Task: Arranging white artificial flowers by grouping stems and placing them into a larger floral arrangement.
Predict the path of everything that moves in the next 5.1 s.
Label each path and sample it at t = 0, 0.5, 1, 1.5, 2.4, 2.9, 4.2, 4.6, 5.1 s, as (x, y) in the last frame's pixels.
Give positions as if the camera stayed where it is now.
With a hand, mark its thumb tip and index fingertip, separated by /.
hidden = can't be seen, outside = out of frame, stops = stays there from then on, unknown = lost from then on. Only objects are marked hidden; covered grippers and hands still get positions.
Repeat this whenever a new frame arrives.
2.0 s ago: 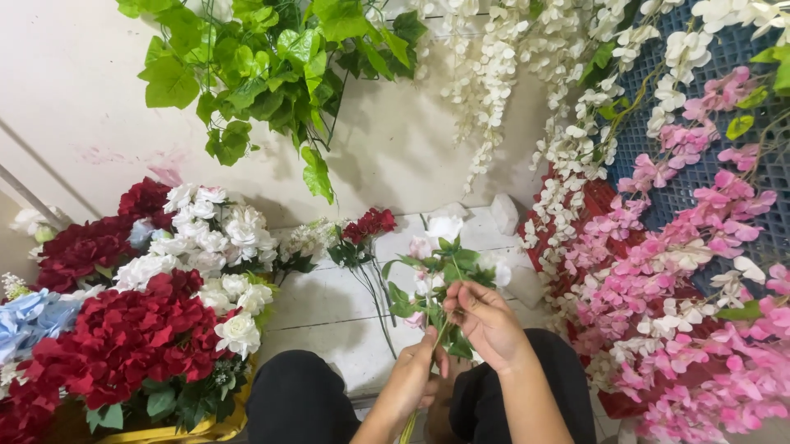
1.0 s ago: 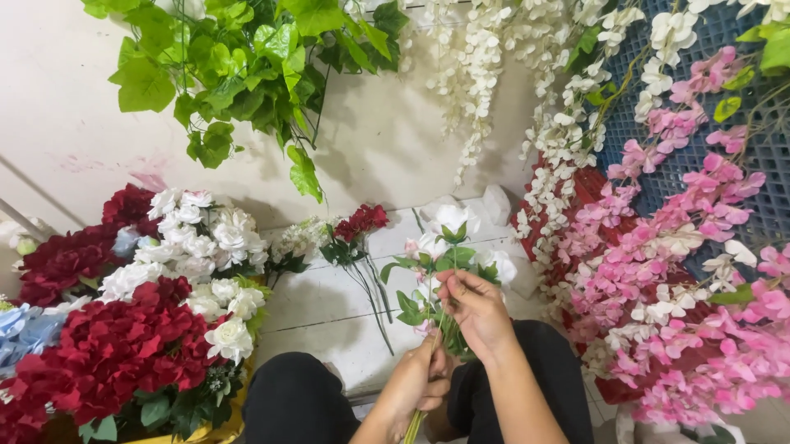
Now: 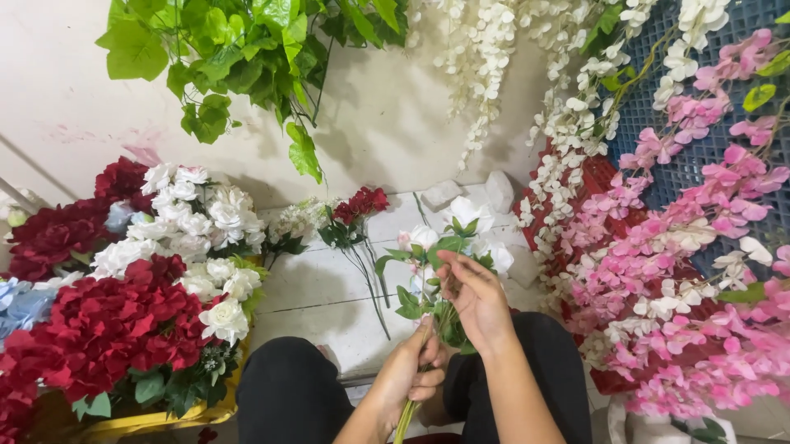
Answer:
white and pink artificial rose bunch: (439, 266) (441, 261) (442, 264) (392, 259) (392, 268) (402, 259) (381, 257) (374, 259) (346, 256)
left hand: (425, 315)/(422, 357) (428, 314)/(431, 355) (433, 318)/(436, 358) (407, 318)/(421, 333) (413, 312)/(420, 309) (409, 316)/(423, 318) (400, 305)/(403, 309) (389, 304)/(391, 313) (376, 299)/(375, 303)
right hand: (457, 268)/(441, 254) (452, 266)/(448, 256) (474, 264)/(470, 250) (467, 267)/(466, 247) (449, 284)/(442, 260) (426, 284)/(440, 280) (427, 282)/(424, 294) (417, 295)/(417, 309) (389, 353)/(389, 358)

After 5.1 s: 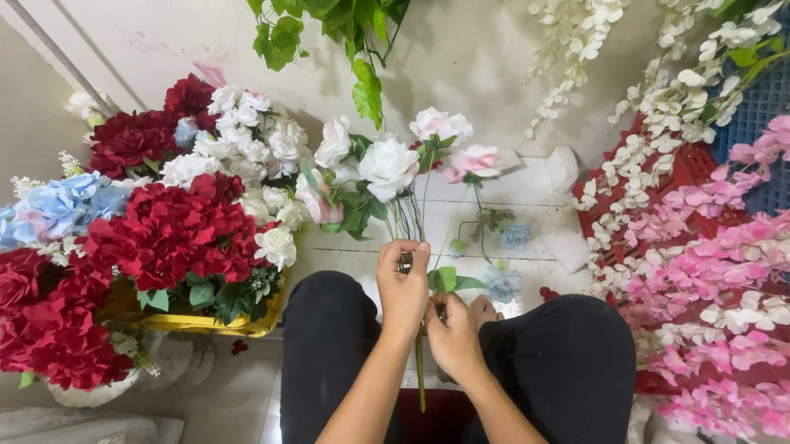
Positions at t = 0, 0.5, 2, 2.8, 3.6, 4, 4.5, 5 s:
white and pink artificial rose bunch: (402, 202) (405, 194) (502, 224) (497, 222) (492, 221) (500, 221) (493, 220) (478, 209)
left hand: (426, 250)/(424, 254) (423, 247)/(428, 251) (459, 287)/(466, 279) (462, 284)/(461, 284) (463, 281)/(453, 278) (480, 289)/(464, 286) (472, 287)/(461, 282) (460, 276)/(445, 271)
right hand: (426, 305)/(425, 310) (425, 310)/(422, 301) (478, 275)/(495, 258) (498, 271)/(496, 267) (508, 263)/(498, 266) (505, 260)/(499, 266) (508, 268)/(500, 251) (506, 258)/(505, 255)

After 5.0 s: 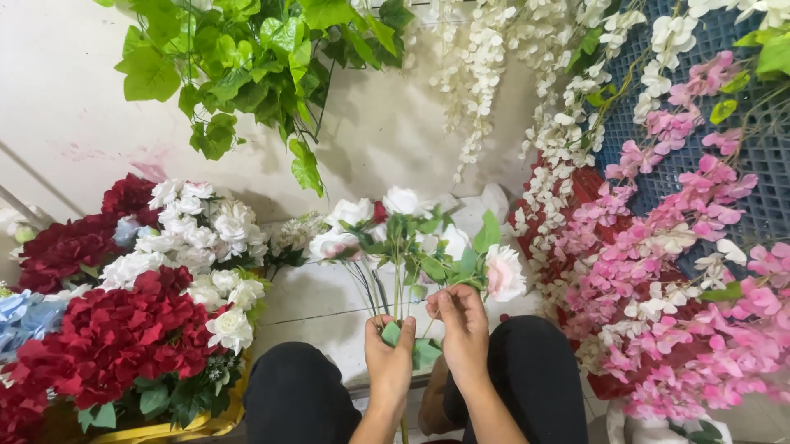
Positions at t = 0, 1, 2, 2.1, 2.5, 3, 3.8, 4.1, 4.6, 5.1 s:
white and pink artificial rose bunch: (412, 259) (404, 248) (392, 248) (391, 248) (393, 244) (397, 246) (399, 243) (398, 243) (392, 249) (393, 243)
right hand: (444, 298)/(443, 296) (447, 267)/(436, 269) (436, 266)/(427, 264) (436, 264)/(426, 262) (437, 257)/(429, 255) (433, 260)/(425, 264) (439, 258)/(432, 265) (433, 262)/(424, 266) (431, 266)/(422, 269) (434, 258)/(426, 259)

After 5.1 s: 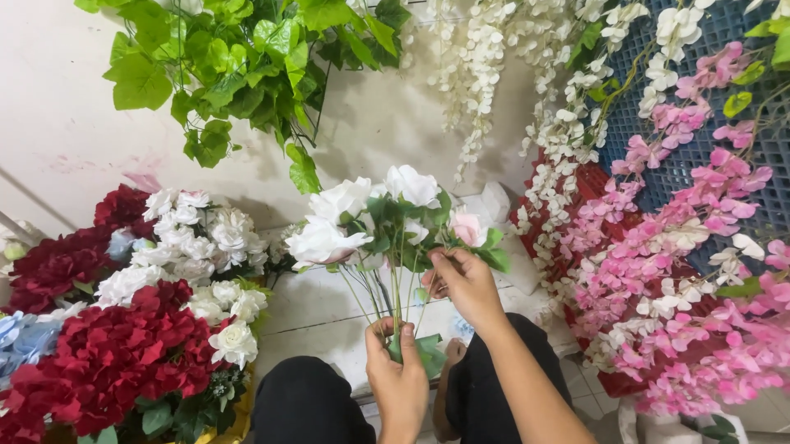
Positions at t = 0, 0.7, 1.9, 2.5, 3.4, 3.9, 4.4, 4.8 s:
white and pink artificial rose bunch: (395, 244) (388, 250) (337, 255) (369, 248) (390, 247) (398, 252) (403, 252) (408, 251)
left hand: (408, 332)/(399, 324) (403, 339)/(398, 331) (366, 326)/(357, 321) (391, 327)/(383, 318) (408, 332)/(401, 327) (408, 334)/(403, 325) (411, 341)/(405, 333) (416, 340)/(410, 330)
right hand: (438, 258)/(429, 259) (439, 256)/(429, 267) (407, 389)/(412, 410) (427, 296)/(415, 284) (430, 259)/(416, 268) (435, 267)/(424, 263) stops

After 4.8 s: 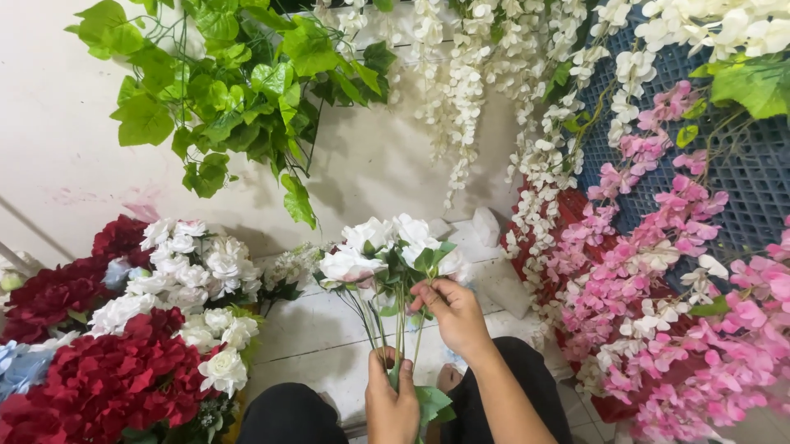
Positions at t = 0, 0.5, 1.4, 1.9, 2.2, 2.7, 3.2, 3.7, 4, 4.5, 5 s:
white and pink artificial rose bunch: (395, 279) (394, 281) (387, 281) (360, 296) (355, 295) (366, 288) (366, 296) (420, 285) (415, 284) (387, 282) (404, 290)
left hand: (405, 368)/(399, 358) (407, 368)/(402, 361) (406, 361)/(401, 355) (373, 360)/(383, 358) (368, 358)/(377, 354) (375, 358)/(377, 353) (401, 376)/(375, 343) (404, 364)/(396, 338) (413, 366)/(402, 331) (398, 355)/(385, 322) (409, 377)/(412, 347)
right hand: (423, 291)/(413, 294) (424, 289)/(413, 286) (418, 302)/(413, 297) (398, 371)/(401, 374) (410, 396)/(408, 395) (424, 355)/(419, 345) (382, 362)/(380, 324) (424, 330)/(420, 306) (414, 334)/(409, 311) (433, 332)/(437, 325) (417, 288)/(416, 250)

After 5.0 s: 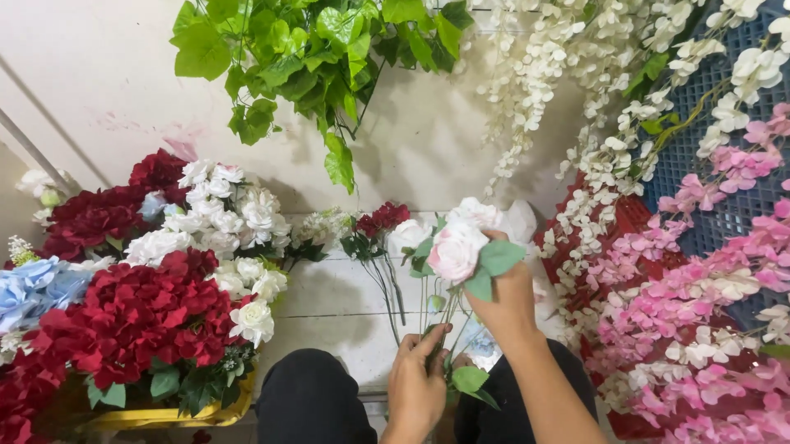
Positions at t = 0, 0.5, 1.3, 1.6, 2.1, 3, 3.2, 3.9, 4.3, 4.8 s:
white and pink artificial rose bunch: (452, 271) (463, 276) (460, 271) (457, 272) (462, 270) (447, 266) (435, 265) (455, 245) (454, 241) (440, 244)
left hand: (439, 359)/(447, 330) (431, 356)/(436, 323) (423, 371)/(444, 327) (425, 363)/(435, 327) (422, 367)/(439, 327) (426, 365)/(436, 339) (421, 353)/(426, 327) (425, 340)/(408, 320) (425, 340)/(416, 326) (418, 336)/(411, 325)
right hand: (469, 272)/(476, 232) (484, 272)/(491, 257) (494, 251)/(490, 251) (483, 255)/(480, 258) (501, 252)/(495, 265) (476, 255)/(475, 259) (440, 296)/(443, 301) (444, 314)/(436, 320) (434, 324)/(431, 321) (452, 310)/(448, 311)

